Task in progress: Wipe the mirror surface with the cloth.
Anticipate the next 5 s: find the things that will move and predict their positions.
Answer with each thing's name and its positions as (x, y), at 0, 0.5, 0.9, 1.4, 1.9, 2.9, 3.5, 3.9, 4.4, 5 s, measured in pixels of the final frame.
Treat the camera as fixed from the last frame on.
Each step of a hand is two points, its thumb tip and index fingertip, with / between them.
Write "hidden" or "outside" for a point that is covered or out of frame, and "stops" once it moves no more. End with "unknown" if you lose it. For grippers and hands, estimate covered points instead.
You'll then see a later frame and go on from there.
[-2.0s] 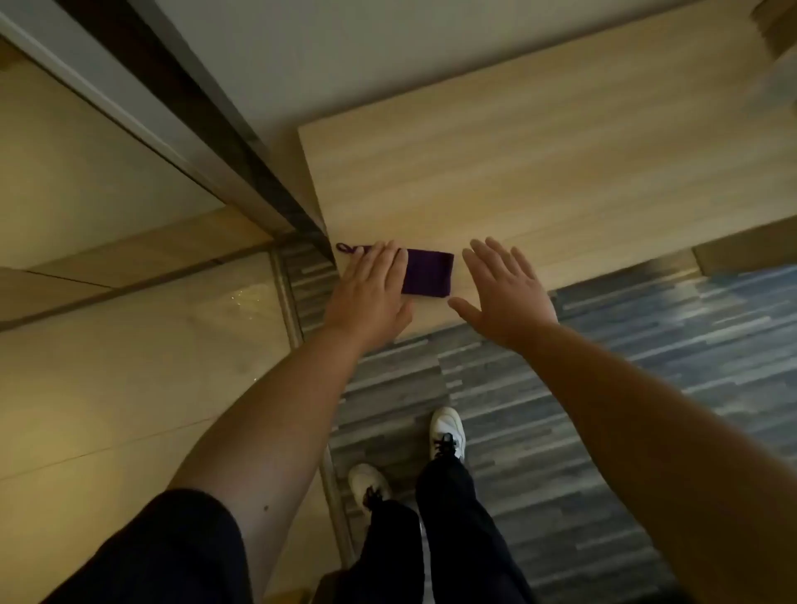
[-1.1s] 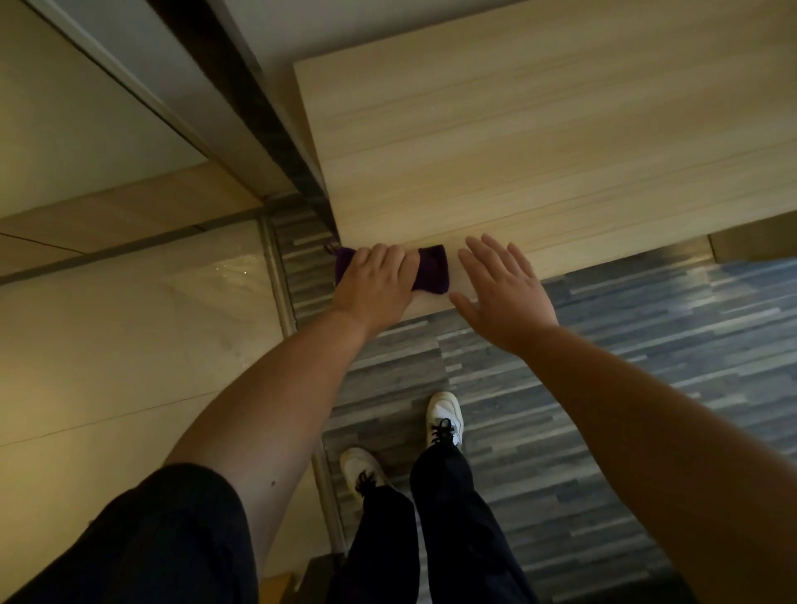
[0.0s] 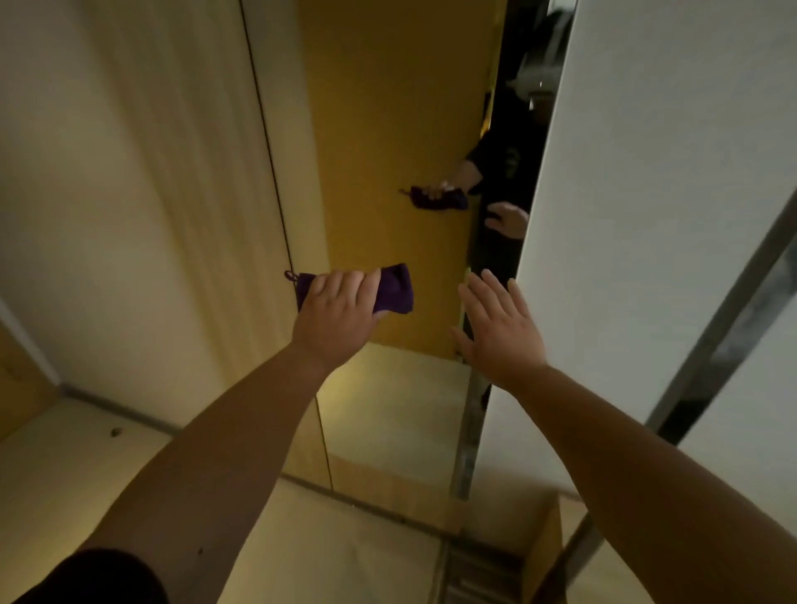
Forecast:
purple cloth: (355, 290) (331, 107) (288, 18) outside outside (303, 44) outside (375, 118) outside (417, 106)
left hand: (382, 308)/(366, 271) (359, 123)/(338, 80) (318, 30)/outside outside outside (325, 56)/(311, 3) outside (395, 149)/(400, 104) outside (435, 132)/(446, 93)
right hand: (450, 324)/(462, 283) (420, 134)/(433, 98) (384, 45)/outside outside outside outside outside outside outside outside

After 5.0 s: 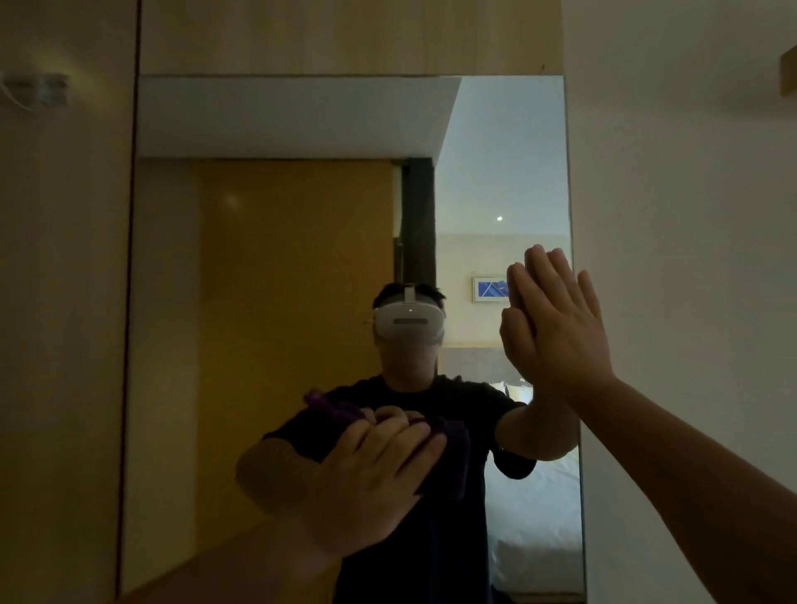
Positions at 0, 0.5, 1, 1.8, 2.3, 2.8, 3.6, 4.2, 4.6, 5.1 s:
purple cloth: (398, 455) (417, 296) (468, 201) (499, 557) (228, 542) (144, 485) outside (299, 437) outside (305, 534)
left hand: (424, 483)/(435, 433) (437, 305)/(445, 265) (507, 218)/(500, 166) (527, 573)/(544, 539) (246, 537)/(278, 497) (174, 491)/(178, 453) outside (324, 449)/(335, 408) outside (321, 527)/(342, 500)
right hand: (515, 306)/(519, 265) (577, 286)/(585, 248) (604, 291)/(618, 250) (615, 332)/(618, 294) (380, 480)/(389, 423) (292, 515)/(311, 453) (302, 509)/(311, 456) (428, 511)/(446, 452) (430, 507)/(447, 453) (436, 513)/(448, 455)

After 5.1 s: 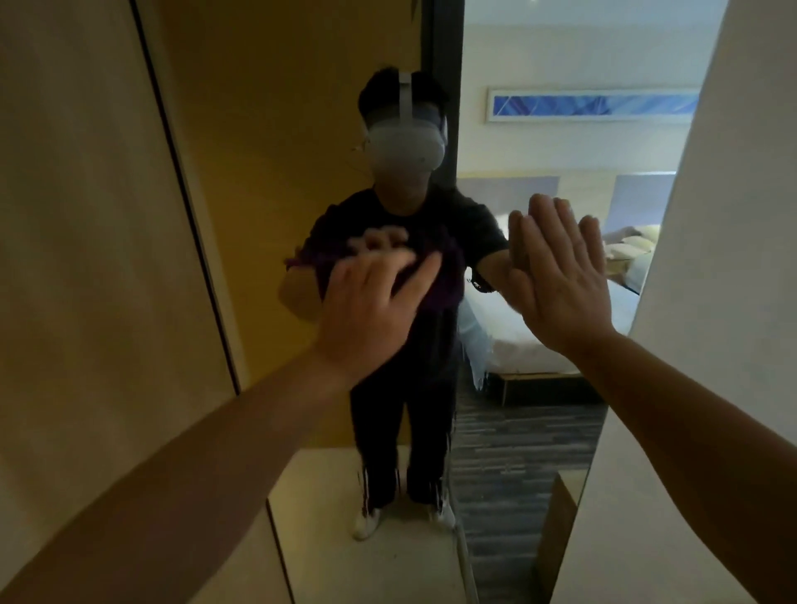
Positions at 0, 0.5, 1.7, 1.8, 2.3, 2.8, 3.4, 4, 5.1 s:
purple cloth: (392, 279) (460, 303) (527, 342) (512, 407) (540, 340) (603, 291) (548, 446) (304, 485) (291, 506)
left hand: (405, 276)/(428, 247) (486, 312)/(503, 280) (546, 347)/(570, 324) (528, 413)/(547, 398) (560, 342)/(579, 316) (627, 293)/(644, 273) (557, 456)/(587, 434) (322, 480)/(339, 456) (317, 502)/(311, 492)
right hand: (512, 264)/(528, 211) (543, 257)/(558, 213) (615, 266)/(635, 217) (621, 263)/(635, 217) (668, 259)/(692, 213) (654, 266)/(694, 221) (671, 277)/(700, 232) (439, 448)/(449, 399) (406, 479)/(421, 445)

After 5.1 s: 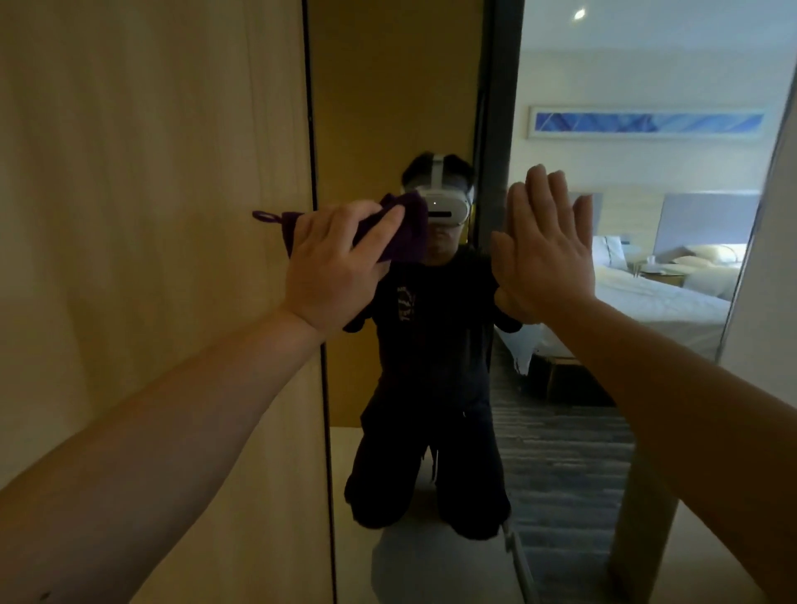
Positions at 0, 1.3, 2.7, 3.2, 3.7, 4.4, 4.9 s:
purple cloth: (356, 233) (463, 178) (617, 121) (558, 430) (648, 214) (623, 481) (506, 451)
left hand: (386, 245)/(385, 202) (483, 193)/(497, 149) (652, 134)/(660, 83) (566, 438)/(600, 419) (666, 222)/(689, 174) (646, 494)/(665, 473) (526, 450)/(538, 426)
right hand: (502, 229)/(524, 180) (603, 259)/(624, 214) (671, 309)/(688, 255) (669, 297)/(685, 253) (749, 293)/(773, 252) (746, 297)/(769, 256) (602, 415)/(606, 366)

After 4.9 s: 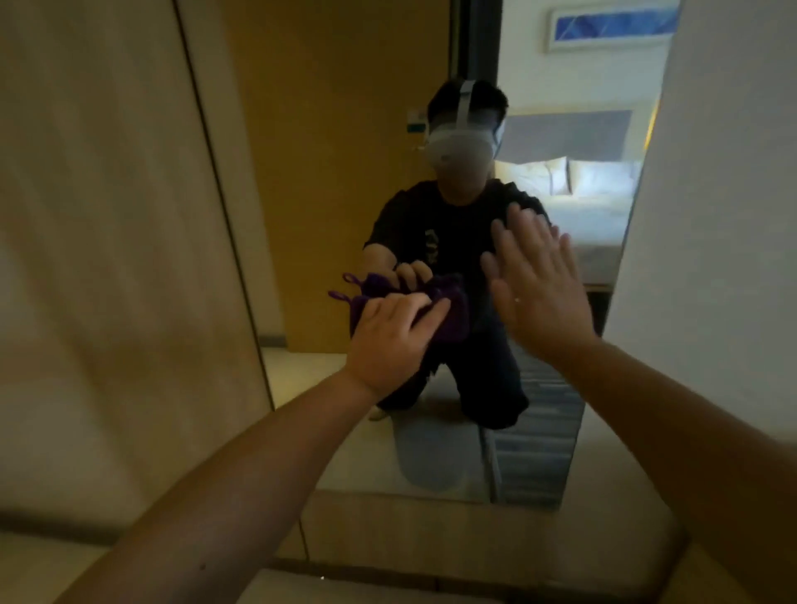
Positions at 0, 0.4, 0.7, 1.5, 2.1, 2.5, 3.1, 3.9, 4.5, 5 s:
purple cloth: (408, 319) (290, 314) (281, 268) (327, 494) (354, 340) (374, 494) (396, 292) (420, 436) (468, 436) (463, 489)
left hand: (429, 318)/(439, 294) (307, 319)/(312, 295) (311, 273)/(304, 246) (338, 501)/(357, 487) (376, 340)/(381, 321) (383, 500)/(404, 489) (412, 292)/(425, 272) (433, 441)/(448, 422) (482, 444)/(501, 433) (474, 501)/(499, 490)
right hand: (495, 274)/(506, 227) (397, 332)/(405, 290) (398, 326)/(404, 287) (402, 323)/(409, 286) (445, 350)/(445, 317) (455, 371)/(453, 341) (501, 358)/(511, 321) (513, 359)/(516, 323) (562, 342)/(580, 308) (562, 347)/(574, 308)

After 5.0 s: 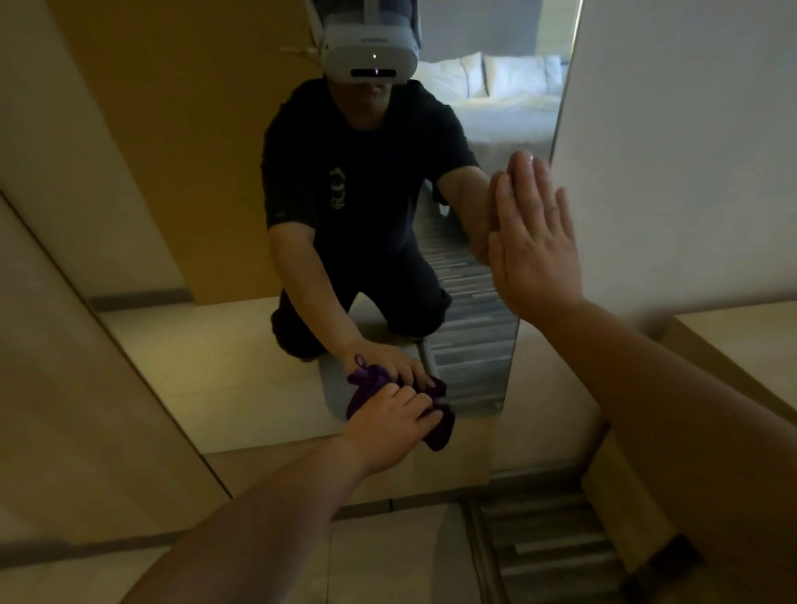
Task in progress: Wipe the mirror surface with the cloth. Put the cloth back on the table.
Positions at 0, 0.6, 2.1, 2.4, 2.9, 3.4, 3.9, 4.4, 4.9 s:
purple cloth: (401, 413) (465, 264) (467, 402) (451, 430) (422, 416) hidden hidden hidden outside
left hand: (414, 423)/(439, 405) (486, 269)/(507, 249) (482, 408)/(501, 397) (461, 459)/(476, 443) (446, 404)/(439, 407) unknown
right hand: (495, 226)/(506, 172) (555, 211)/(585, 166) (557, 216)/(586, 168) (557, 216)/(584, 169) (551, 217)/(566, 189) unknown

